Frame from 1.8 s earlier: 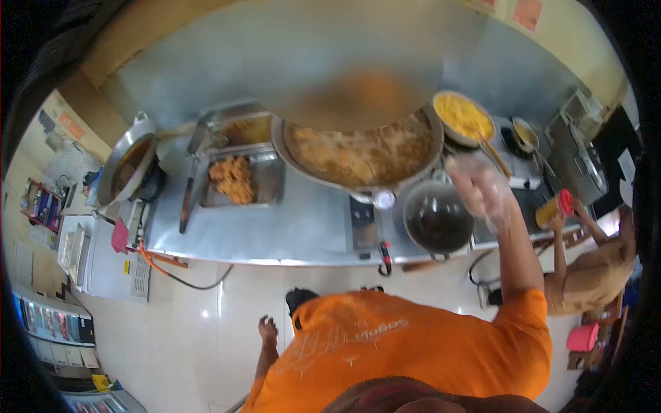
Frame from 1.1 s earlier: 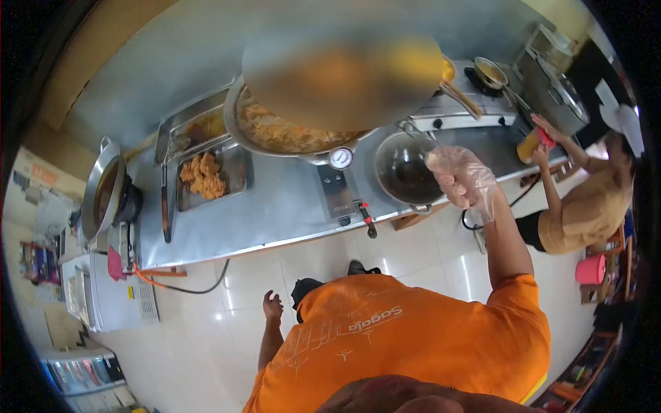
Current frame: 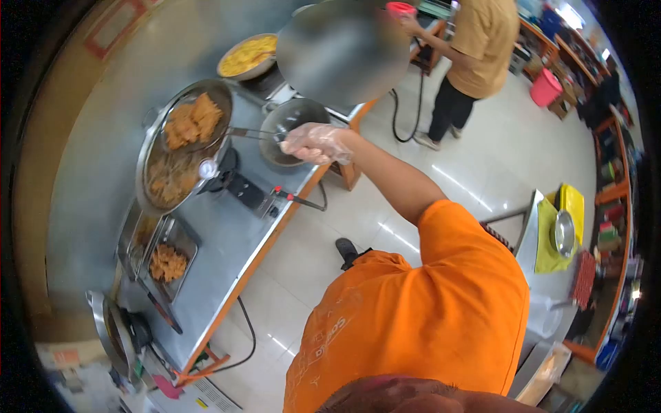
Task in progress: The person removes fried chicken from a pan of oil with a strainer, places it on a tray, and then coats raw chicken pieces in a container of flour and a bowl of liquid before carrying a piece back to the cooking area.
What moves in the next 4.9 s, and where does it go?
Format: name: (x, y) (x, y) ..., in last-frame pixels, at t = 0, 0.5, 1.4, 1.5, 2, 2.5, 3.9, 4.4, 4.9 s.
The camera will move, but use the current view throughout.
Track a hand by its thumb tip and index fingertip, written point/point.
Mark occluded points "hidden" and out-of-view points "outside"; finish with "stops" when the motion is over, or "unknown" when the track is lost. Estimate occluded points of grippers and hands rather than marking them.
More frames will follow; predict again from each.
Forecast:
long-handled mesh strainer: (201, 126) (185, 131) (186, 126) (186, 126) (175, 123) (106, 259) (106, 278) (95, 260) (147, 115)
bunch of large fried chicken pieces: (193, 121) (196, 119) (205, 122) (207, 119) (209, 89) (137, 200) (168, 268) stops
left hand: (300, 329)/(297, 327) (304, 329)/(300, 326) (277, 301)/(275, 300) (276, 303)/(274, 303) (259, 307)/(259, 306) (252, 354)/(252, 354) (252, 365)/(253, 362) (254, 372)/(254, 369) (234, 346)/(233, 343)
right hand: (288, 150)/(300, 153) (283, 148)/(297, 148) (293, 142)/(301, 141) (296, 143)/(302, 142) (274, 141)/(278, 145) (122, 275)/(124, 274) (92, 274)/(97, 269) (104, 246)/(105, 237) (192, 103)/(191, 95)

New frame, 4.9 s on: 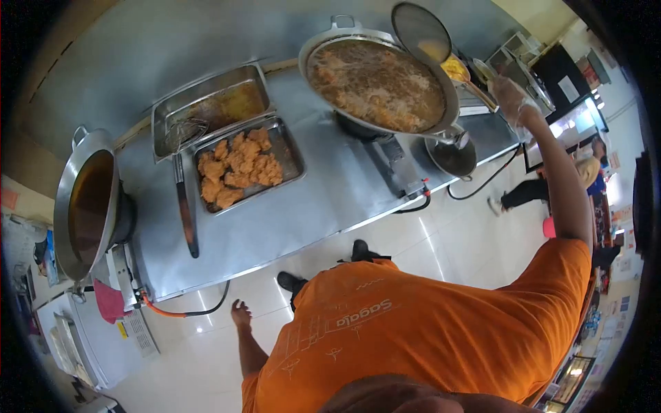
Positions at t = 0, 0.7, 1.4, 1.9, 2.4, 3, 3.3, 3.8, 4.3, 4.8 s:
long-handled mesh strainer: (426, 37) (421, 70) (413, 73) (410, 70) (416, 63) (429, 89) (416, 104) (418, 103) (415, 92) (414, 86)
bunch of fried chicken pieces: hidden (388, 75) (350, 66) (368, 57) (381, 49) (380, 67) (374, 84) (382, 87) (385, 82) (379, 78)
left hand: (241, 303)/(238, 298) (328, 317)/(320, 315) (311, 307)/(303, 302) (303, 328)/(294, 322) (285, 314)/(281, 309) (283, 311)/(278, 304) (273, 311)/(268, 304) (277, 315)/(272, 310) (281, 308)/(277, 303) (284, 305)/(278, 300)
right hand: (494, 94)/(494, 87) (479, 91)/(475, 97) (464, 104)/(465, 109) (461, 113)/(461, 114) (468, 124)/(469, 126) (464, 166)/(468, 176) (447, 202)/(451, 211) (421, 219)/(427, 222) (401, 222)/(412, 218) (406, 218)/(415, 218)

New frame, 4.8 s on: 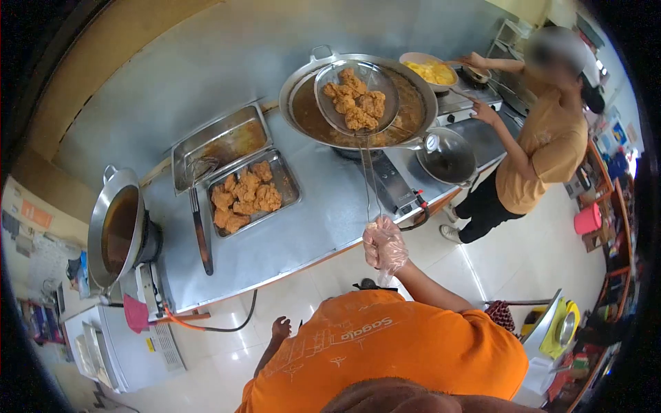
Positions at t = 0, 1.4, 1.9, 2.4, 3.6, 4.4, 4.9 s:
long-handled mesh strainer: (358, 103) (200, 149) (180, 208) (190, 209) (203, 148) (272, 55) (383, 98)
bunch of fried chicken pieces: (355, 100) (257, 114) (244, 181) (239, 189) (257, 189) stops
left hand: (290, 319)/(286, 314) (258, 329)/(257, 327) (250, 348)/(250, 345) (261, 345)/(260, 343) (279, 348)/(282, 348) (259, 341)/(263, 340) (277, 312)/(279, 312)
right hand: (368, 229)/(379, 228) (311, 219)/(315, 216) (206, 207)/(204, 201) (194, 195)/(194, 192) (242, 147)/(255, 147) (377, 79)/(366, 70) (472, 105)/(480, 109)

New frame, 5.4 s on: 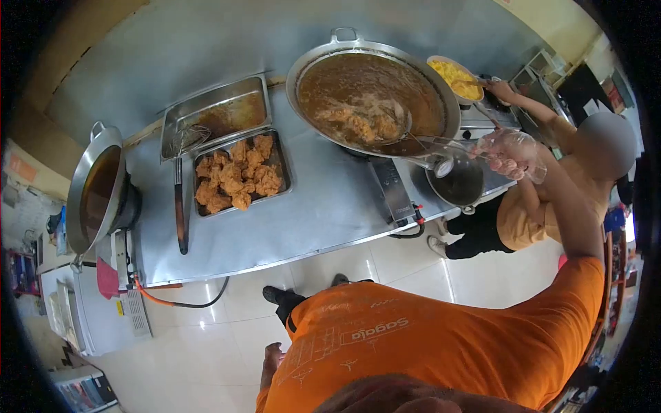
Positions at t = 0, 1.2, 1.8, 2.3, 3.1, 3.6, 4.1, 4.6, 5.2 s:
long-handled mesh strainer: (384, 123) (387, 63) (381, 84) (379, 66) (394, 69) (404, 68) (400, 91) (372, 79) (345, 62)
small bunch of fried chicken pieces: (362, 122) (366, 72) (366, 78) (364, 65) (376, 66) (390, 69) (387, 90) (356, 76) (335, 57)
left hand: (279, 343)/(283, 341) (273, 331)/(275, 330) (275, 326)/(275, 324) (262, 325)/(265, 322) (261, 324)/(262, 322) (269, 337)/(270, 335) (274, 336)/(278, 337) (271, 329)/(271, 326) (231, 323)/(232, 320)
right hand: (485, 148)/(476, 157) (476, 92)/(477, 96) (448, 116)/(450, 120) (452, 109)/(454, 113) (456, 116)/(461, 121) (480, 115)/(480, 120) (475, 134)/(478, 135) (443, 122)/(446, 122) (390, 99)/(390, 102)

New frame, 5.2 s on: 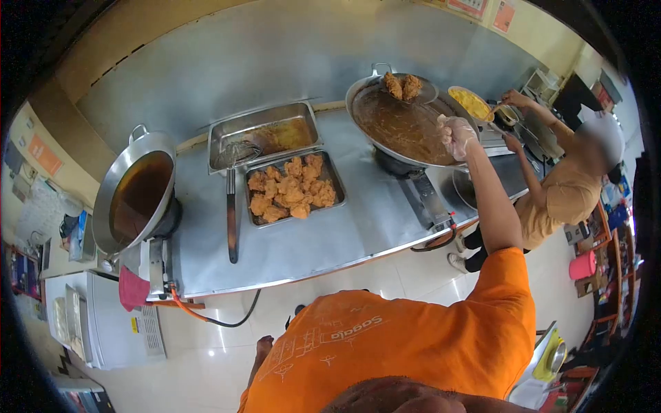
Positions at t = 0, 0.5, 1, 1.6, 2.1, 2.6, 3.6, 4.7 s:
long-handled mesh strainer: (410, 91) (397, 80) (391, 85) (391, 83) (386, 82) (384, 70) (365, 96) hidden
small bunch of fried chicken pieces: (402, 87) (407, 76) (409, 79) (403, 78) (402, 77) (400, 68) (388, 82) hidden
left hand: (274, 338)/(274, 335) (242, 334)/(244, 331) (249, 343)/(247, 344) (243, 337)/(244, 338) (247, 340)/(248, 342) (249, 342)/(249, 343) (234, 297)/(234, 283) (425, 308)/(430, 302)
right hand: (442, 119)/(443, 121) (412, 110)/(409, 109) (402, 103)/(401, 103) (378, 95)/(379, 94) (366, 84)/(364, 83) (370, 77)/(371, 78) (380, 109)/(381, 113) (438, 154)/(435, 157)

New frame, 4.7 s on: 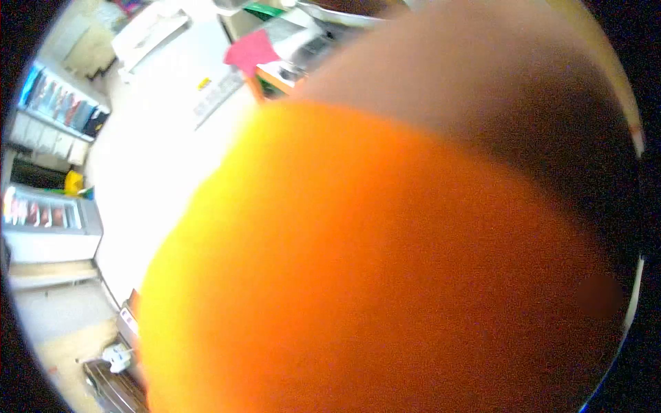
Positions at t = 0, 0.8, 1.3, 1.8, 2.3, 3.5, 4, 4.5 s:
long-handled mesh strainer: hidden (565, 147) (491, 94) (499, 90) (511, 95) (530, 70) (593, 240) (579, 246)
small bunch of fried chicken pieces: hidden (563, 169) (481, 138) (477, 137) stops
left hand: (497, 315)/(500, 315) (247, 196)/(247, 190) (273, 147)/(276, 144) (275, 194)/(275, 198) (275, 187)/(276, 191) (241, 187)/(242, 189) (280, 197)/(281, 197) (291, 265)/(291, 262)
right hand: (568, 246)/(566, 245) (568, 264)/(572, 255) (543, 162)/(543, 166) (562, 136)/(561, 139) (581, 136)/(572, 146) (541, 157)/(542, 152) (573, 300)/(576, 300) (583, 287)/(578, 289)

